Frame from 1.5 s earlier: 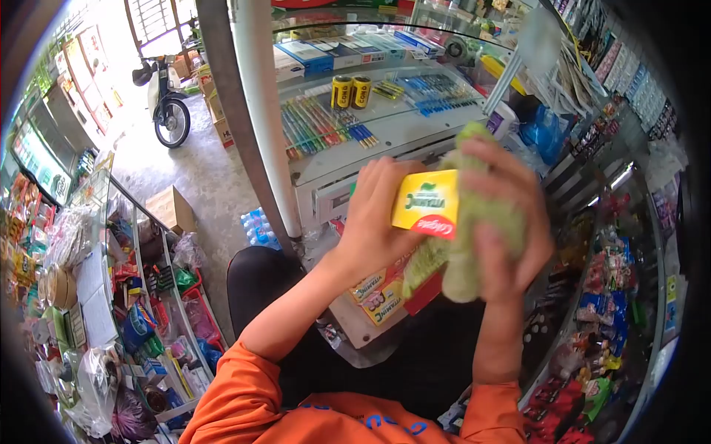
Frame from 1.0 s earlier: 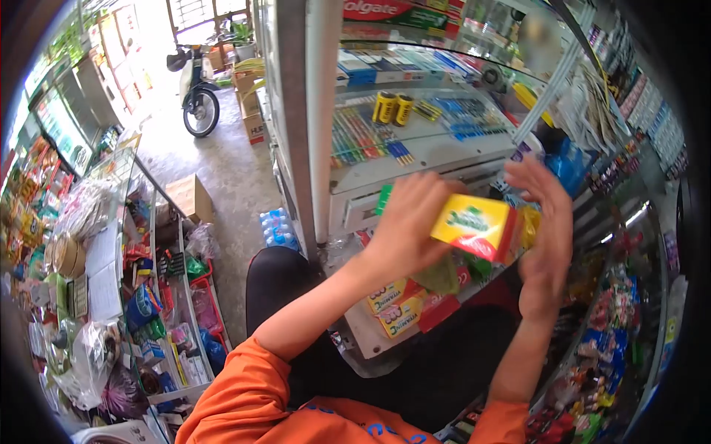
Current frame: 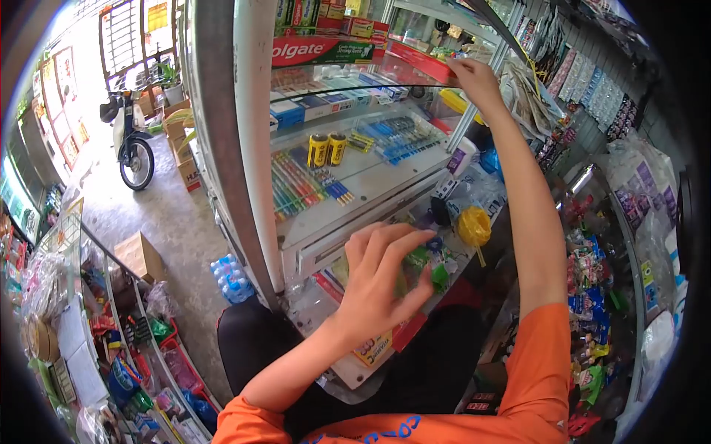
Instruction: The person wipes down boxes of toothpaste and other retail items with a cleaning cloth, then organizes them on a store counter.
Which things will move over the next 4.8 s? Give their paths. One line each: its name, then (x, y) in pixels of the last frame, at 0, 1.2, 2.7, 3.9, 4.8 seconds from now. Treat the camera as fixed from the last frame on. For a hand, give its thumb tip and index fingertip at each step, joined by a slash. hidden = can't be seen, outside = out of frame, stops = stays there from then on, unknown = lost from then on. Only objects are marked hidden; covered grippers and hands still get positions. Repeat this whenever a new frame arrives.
Colgate Vitamin C toothpaste box: (422, 62) (387, 41) hidden hidden hidden
green cleaning cloth: (398, 283) (398, 283) (377, 283) (445, 226) (420, 248)
Colgate Vitamin C toothpaste box: (364, 326) (364, 326) (364, 326) (377, 297) (409, 217)
left hand: (422, 273)/(428, 235) (405, 252)/(407, 225) (347, 281)/(350, 262) (377, 307)/(354, 281) (411, 241)/(381, 202)
right hand: (447, 57)/(447, 64) (392, 23)/(386, 35) (388, 293)/(388, 266) (470, 230)/(457, 217) (416, 276)/(433, 229)

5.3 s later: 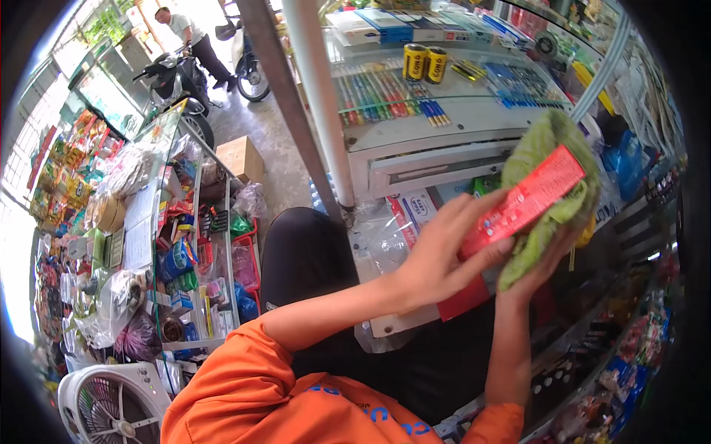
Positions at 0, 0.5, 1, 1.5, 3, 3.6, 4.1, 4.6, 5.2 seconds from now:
green cleaning cloth: (550, 200) (550, 203) (531, 198) (590, 162) (470, 211) (550, 177) (576, 172) (507, 202) (510, 145)
Colgate Vitamin C toothpaste box: (517, 208) (560, 161) (538, 136) (541, 159) (423, 105) (495, 164) (503, 174) (421, 160) (458, 188)
left hand: (502, 246)/(497, 188) (526, 208)/(526, 143) (498, 197)/(499, 131) (507, 222)/(514, 155) (427, 171)/(417, 100) (476, 194)/(482, 127) (489, 230)/(483, 135) (443, 143)/(434, 123) (468, 221)/(460, 152)
right hand: (510, 230)/(568, 205) (527, 205)/(564, 175) (499, 200)/(544, 166) (537, 187)/(585, 156) (473, 221)/(477, 193) (532, 196)/(545, 163) (521, 215)/(586, 178) (521, 226)/(539, 182) (528, 190)/(540, 151)

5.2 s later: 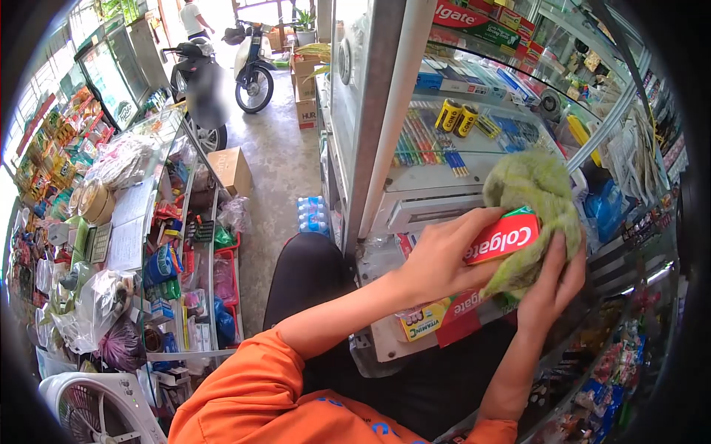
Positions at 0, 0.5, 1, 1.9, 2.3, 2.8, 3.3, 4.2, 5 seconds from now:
green cleaning cloth: (535, 211) (539, 208) (543, 215) (559, 232) (550, 228) (560, 236) (527, 267) (454, 282) (459, 276)
Colgate Vitamin C toothpaste box: (494, 240) (496, 240) (495, 241) (504, 241) (500, 245) (506, 239) (504, 235) (424, 182) (417, 182)
left hand: (492, 264)/(494, 210) (494, 263)/(493, 209) (498, 265)/(499, 209) (508, 268)/(500, 209) (503, 269)/(502, 214) (503, 270)/(504, 213) (508, 274)/(497, 207) (431, 206)/(411, 152) (432, 230)/(413, 162)
right hand: (545, 245)/(554, 217) (544, 259)/(558, 229) (546, 250)/(559, 222) (555, 269)/(572, 240) (549, 277)/(567, 242) (559, 273)/(577, 244) (557, 253)/(558, 236) (479, 267)/(459, 250) (490, 254)/(474, 238)

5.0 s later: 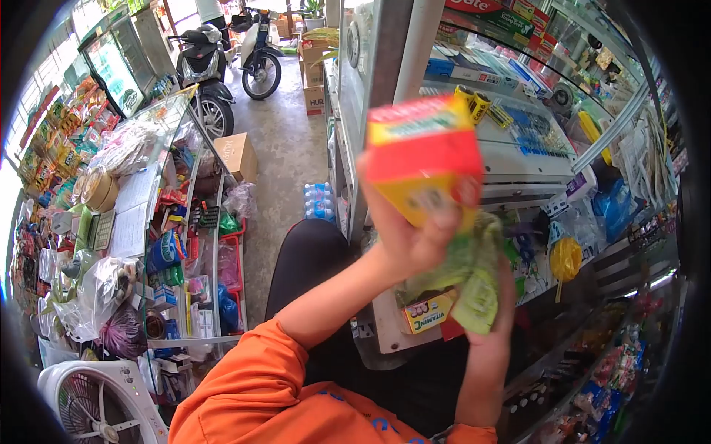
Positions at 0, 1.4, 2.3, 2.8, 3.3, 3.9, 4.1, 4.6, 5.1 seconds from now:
green cleaning cloth: (467, 269) (459, 243) (459, 243) (518, 251) (580, 280) (544, 300) (484, 296) (478, 301) (483, 307)
Colgate Vitamin C toothpaste box: (428, 166) (560, 36) hidden hidden hidden hidden hidden hidden hidden
Colgate Vitamin C toothpaste box: (444, 305) (444, 305) (444, 305) (444, 305) (466, 287) (462, 289) (452, 291) stops
left hand: (444, 218)/(424, 146) (486, 251)/(495, 249) (463, 207)/(469, 207) (466, 317)/(464, 282) (464, 309)/(473, 284) (465, 311)/(461, 265) (459, 311)/(460, 275) (457, 311)/(454, 290) (442, 319)/(437, 300)
right hand: (500, 247)/(483, 229) (561, 7)/(575, 21) (504, 213)/(508, 197) (567, 253)/(562, 248) (610, 292)/(606, 281) (549, 281)/(555, 276) (474, 301)/(489, 275) (472, 312)/(483, 283) (475, 312)/(489, 291)

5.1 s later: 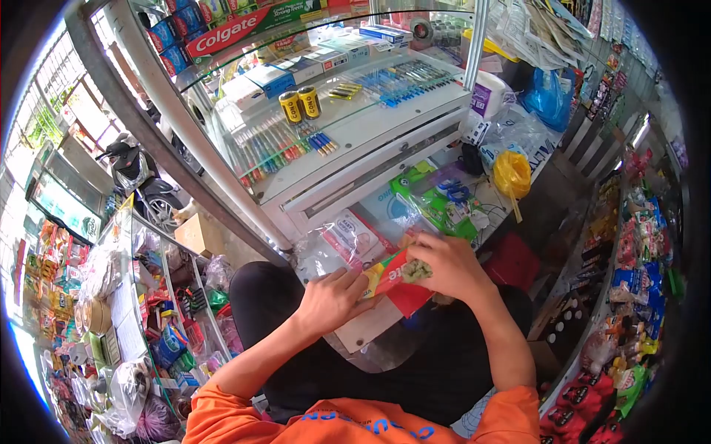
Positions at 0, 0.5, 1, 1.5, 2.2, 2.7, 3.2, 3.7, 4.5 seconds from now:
green cleaning cloth: (417, 271) (377, 281) (346, 274) (333, 270) (345, 287) (412, 276) (403, 236) (355, 179) (363, 219)
blue-handled scissors: (450, 189) (450, 189) (450, 189) (450, 189) (450, 189) (450, 189) (448, 188) (447, 187) (457, 156)
clear plastic wrap: hidden hidden (319, 274) (314, 266) (333, 259) (336, 261) hidden hidden (328, 279)
left hand: (376, 301)/(359, 286) (367, 302)/(352, 282) (311, 289)/(319, 265) (307, 270)/(314, 263) (327, 259)/(323, 260) (347, 243)/(340, 261) (380, 250)/(372, 224) (342, 231)/(369, 208) (314, 278)/(318, 266)
right hand: (410, 279)/(412, 254) (379, 294)/(379, 267) (334, 286)/(341, 264) (320, 270)/(327, 265) (330, 290)/(343, 278) (337, 284)/(343, 281) (409, 155)/(401, 165) (460, 186)/(453, 174) (492, 122)/(476, 108)

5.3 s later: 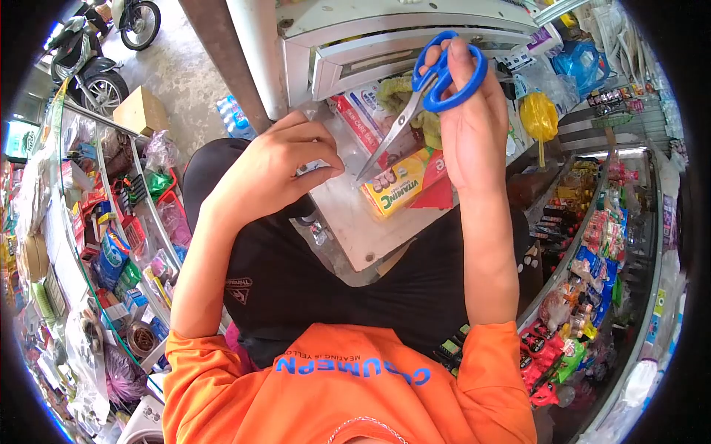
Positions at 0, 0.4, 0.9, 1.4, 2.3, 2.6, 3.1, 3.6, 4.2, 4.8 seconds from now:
green cleaning cloth: (409, 105) (409, 105) (409, 105) (409, 105) (409, 105) (409, 105) (409, 105) (409, 105) (465, 99) (610, 158)
Colgate Vitamin C toothpaste box: (413, 175) (413, 175) (413, 175) (413, 175) (413, 175) (413, 175) (413, 175) (413, 175) (421, 160) (441, 96)
blue-handled scissors: (424, 94) (564, 89) (491, 109) (489, 109) (486, 109) (486, 109) (486, 109) (486, 109) hidden hidden
clear plastic wrap: (350, 175) (360, 168) (380, 173) (374, 174) (374, 179) (401, 195) (414, 195) (465, 187) (541, 203) (541, 203)
left hand: (331, 175)/(334, 166) (331, 174)/(333, 164) (341, 176)/(347, 165) (334, 183)/(349, 170) (338, 180)/(346, 172) (339, 178)/(345, 171) (336, 187)/(335, 180) (321, 178)/(321, 167) (435, 181)/(445, 141) (460, 138)/(468, 76)
right hand: (465, 48)/(437, 50) (616, 86)/(600, 61) (505, 120)/(496, 99) (438, 140)/(432, 122) (401, 200)/(404, 191) (423, 218)/(427, 210) (448, 224)/(451, 222) (513, 200)/(515, 201) (475, 113)/(488, 95) (616, 161)/(612, 132)

